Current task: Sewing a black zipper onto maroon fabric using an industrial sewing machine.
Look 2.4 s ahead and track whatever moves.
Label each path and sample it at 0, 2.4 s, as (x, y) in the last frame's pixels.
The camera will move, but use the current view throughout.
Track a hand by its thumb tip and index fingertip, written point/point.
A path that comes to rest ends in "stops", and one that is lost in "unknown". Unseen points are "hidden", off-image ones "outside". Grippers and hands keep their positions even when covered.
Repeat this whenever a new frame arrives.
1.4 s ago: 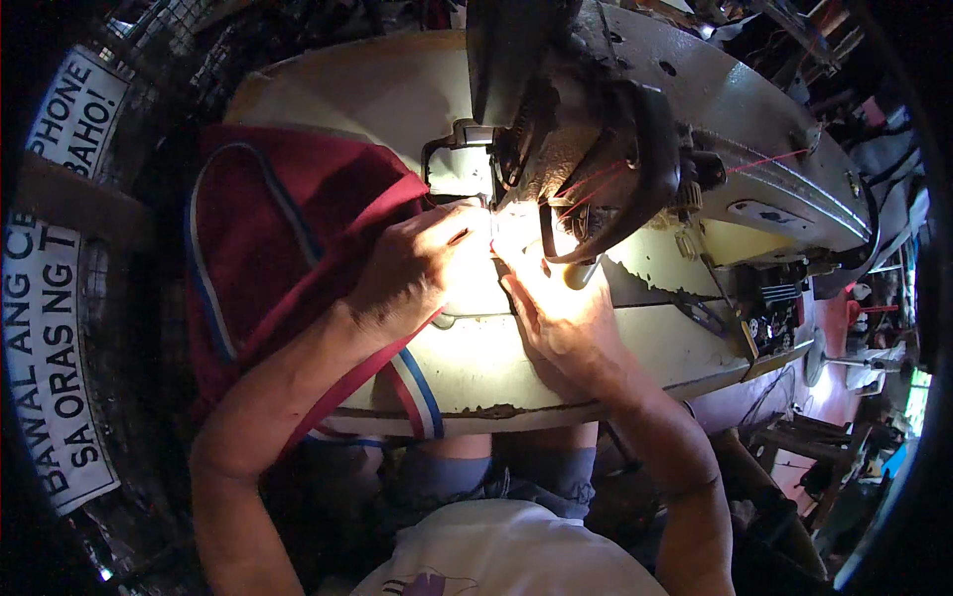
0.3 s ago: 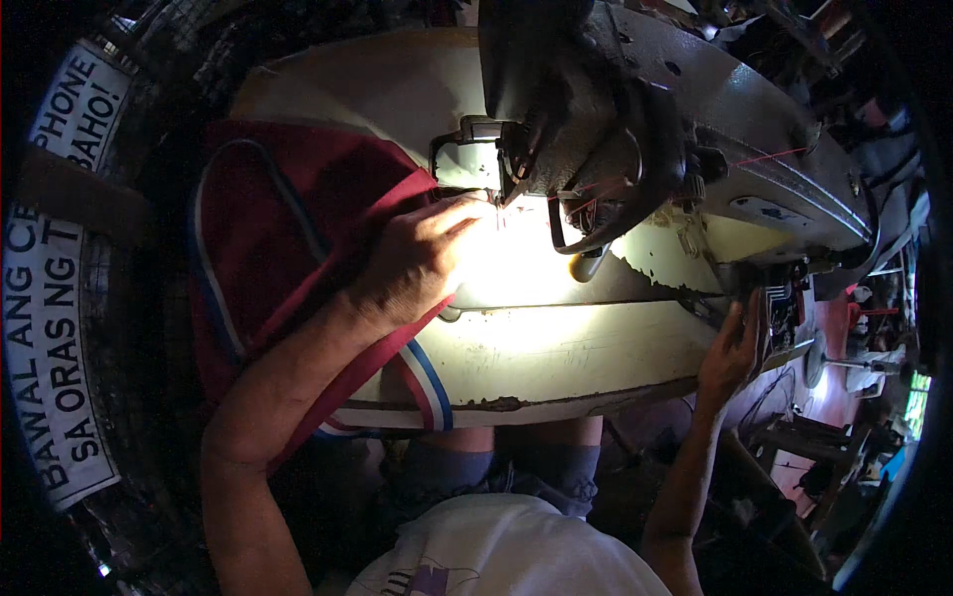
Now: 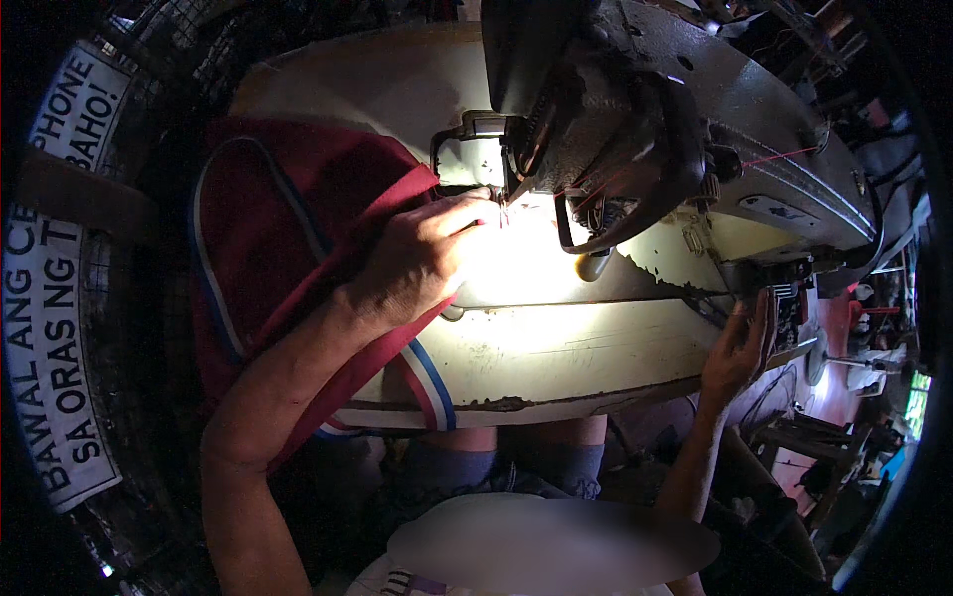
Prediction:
maroon fabric bag with black zipper and striped straps: (305, 231) (374, 162)
black sewing machine handwheel: (874, 231) (814, 253)
left hand: (483, 251)/(499, 231) (500, 239)/(512, 224)
right hand: (743, 306)/(767, 289) (839, 170)/(840, 161)

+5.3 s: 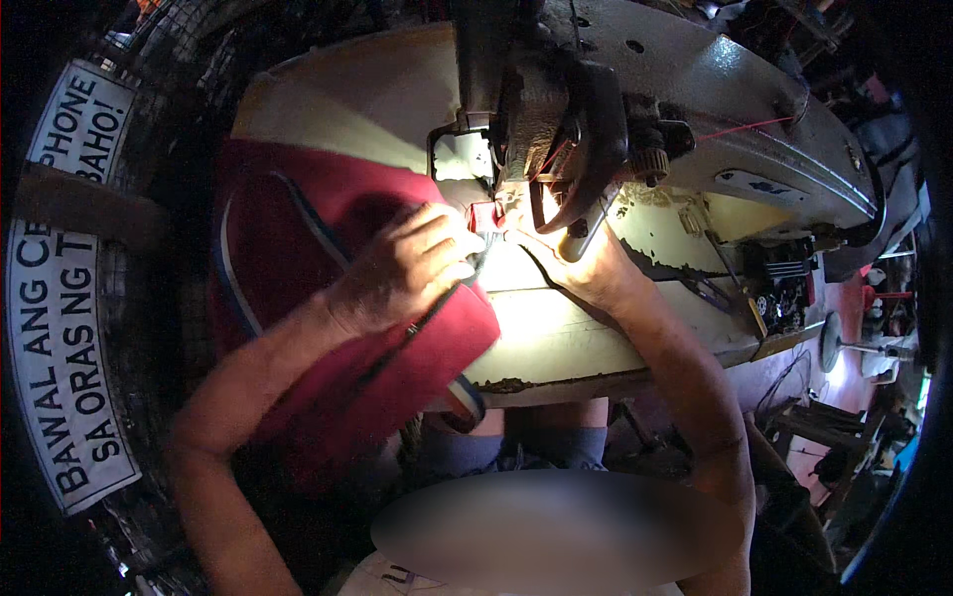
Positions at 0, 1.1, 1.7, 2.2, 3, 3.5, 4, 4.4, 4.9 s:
maroon fabric bag with black zipper and striped straps: (335, 283) (403, 347) (404, 361) (400, 353) (409, 353) (409, 345) (413, 350) (412, 353) (410, 362)
left hand: (461, 271)/(474, 245) (468, 249)/(492, 225) (482, 245)/(497, 226) (480, 246)/(496, 225) (479, 238)/(493, 222) (485, 221)/(492, 213) (485, 214)/(490, 205) (486, 211)/(491, 204) (495, 203)/(496, 197)
right hand: (527, 239)/(525, 223) (525, 234)/(517, 206) (525, 237)/(506, 219) (541, 259)/(517, 235) (529, 250)/(538, 248) (573, 270)/(560, 243) (880, 149)/(883, 132) (871, 200)/(871, 185) (513, 444)/(526, 410)

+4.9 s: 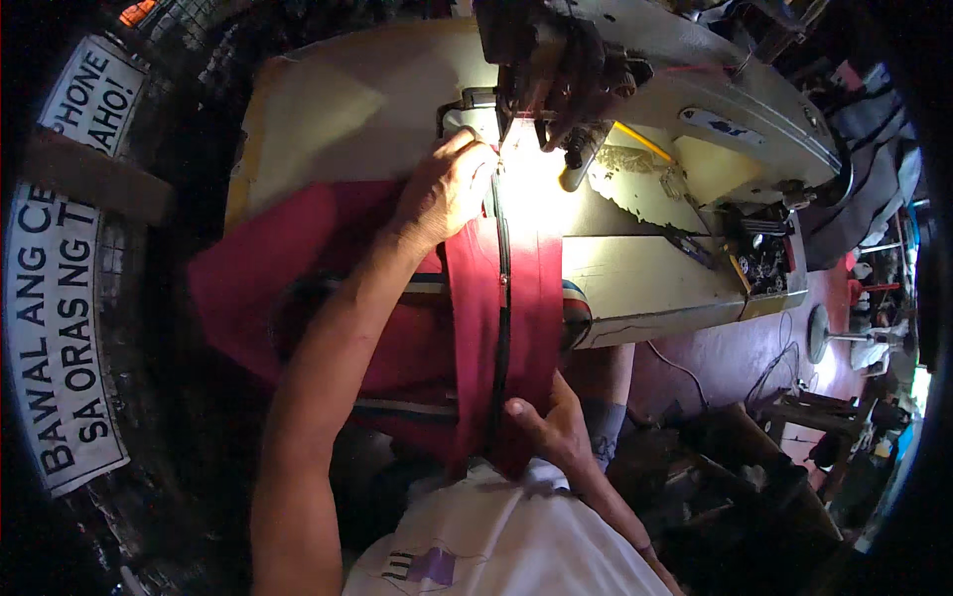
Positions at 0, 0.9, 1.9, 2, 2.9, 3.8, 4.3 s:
maroon fabric bag with black zipper and striped straps: (417, 316) (573, 284) (597, 281) (598, 281) (594, 274) (603, 262) (591, 258)
left hand: (497, 168)/(498, 164) (478, 189)/(491, 182) (492, 204)/(497, 187) (492, 204)/(497, 187) (489, 200)/(500, 185) (502, 196)/(516, 180) (502, 188)/(520, 175)
right hand: (516, 399)/(527, 368) (625, 203)/(621, 170) (528, 232)/(519, 190) (528, 235)/(519, 191) (529, 226)/(519, 188) (868, 200)/(865, 171) (829, 114)/(813, 95)

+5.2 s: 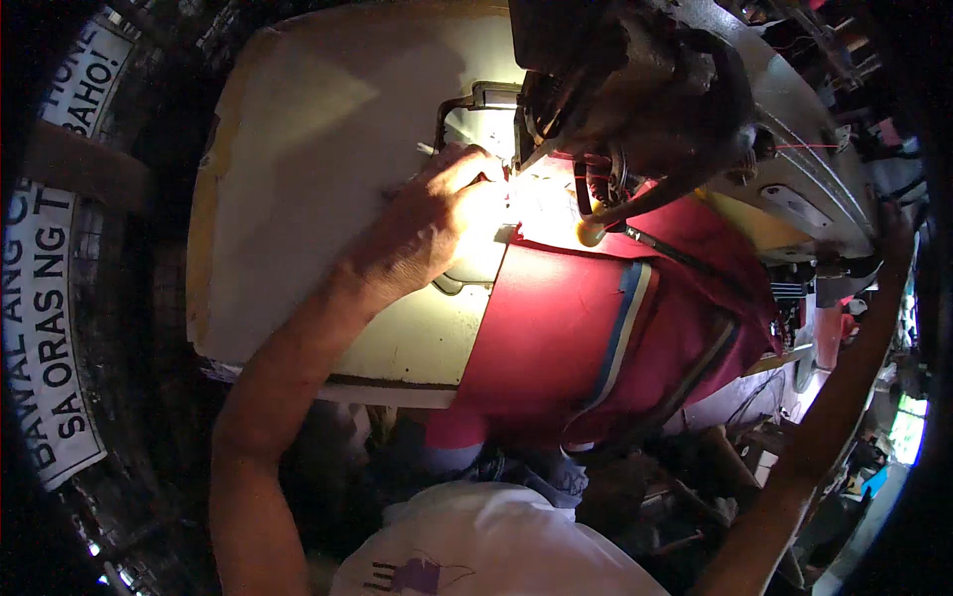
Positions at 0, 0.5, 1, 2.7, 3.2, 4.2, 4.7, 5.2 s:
maroon fabric bag with black zipper and striped straps: (603, 316) (621, 323) (606, 313) (601, 330) (359, 305) (394, 322) (403, 338) (409, 365)
black sewing machine handwheel: (879, 250) (906, 259) (836, 229) (874, 253) stops
left hand: (493, 218)/(515, 208) (492, 207)/(503, 165) (500, 212)/(506, 175) (516, 415)/(516, 382) (292, 130)/(293, 100) (503, 178)/(503, 166) (511, 187)/(491, 184) (515, 241)/(514, 190)
right hand: (895, 202)/(896, 196) (869, 257)/(875, 248) (871, 274)/(885, 262) (666, 253)/(658, 170) (475, 355)/(504, 267) (544, 177)/(547, 158) (544, 171)/(544, 156) (520, 171)/(534, 154)

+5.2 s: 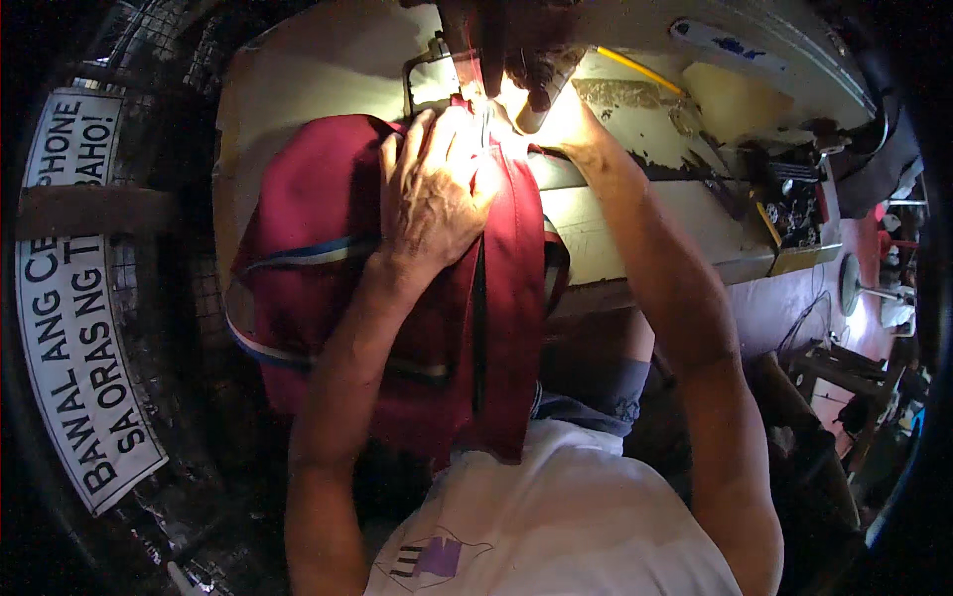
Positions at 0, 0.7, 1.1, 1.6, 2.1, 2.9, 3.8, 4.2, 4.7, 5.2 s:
maroon fabric bag with black zipper and striped straps: (417, 298) (414, 310) (399, 294) (415, 295) (424, 292) (416, 275) (431, 270) (409, 272) (396, 278) (329, 185)
left hand: (486, 163)/(475, 119) (486, 166)/(478, 129) (473, 160)/(471, 123) (488, 169)/(483, 150) (500, 170)/(493, 143) (421, 101)/(420, 97) (452, 81)/(459, 74) (451, 77)/(461, 73) (516, 194)/(494, 150) (375, 88)/(407, 57)
right hand: (488, 105)/(497, 87) (487, 95)/(493, 73) (498, 116)/(501, 95) (698, 123)/(704, 103) unknown

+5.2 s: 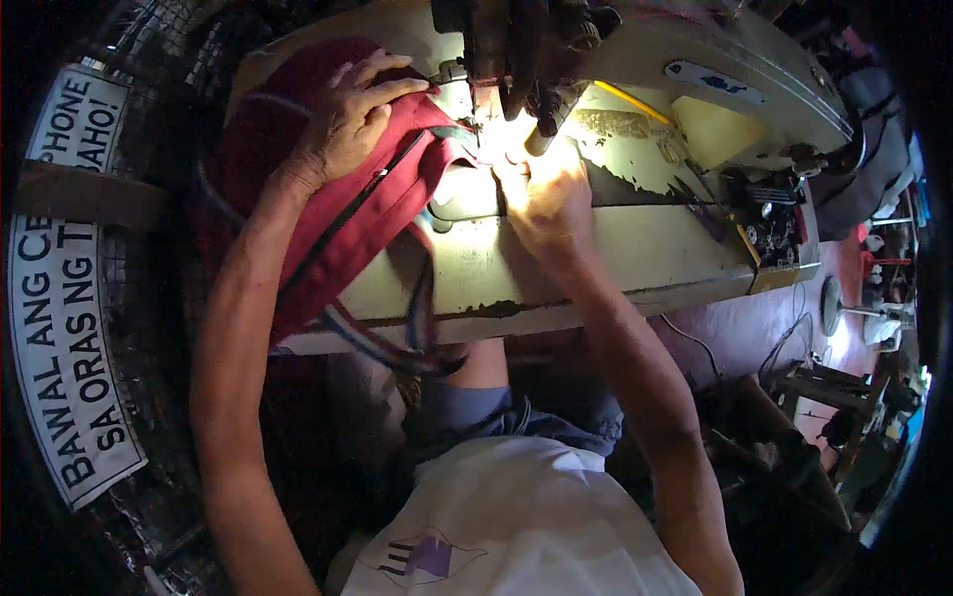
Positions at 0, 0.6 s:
maroon fabric bag with black zipper and striped straps: (335, 194) (327, 128)
left hand: (386, 104)/(419, 77) (451, 153)/(459, 135)
right hand: (511, 167)/(517, 159) (495, 172)/(523, 181)

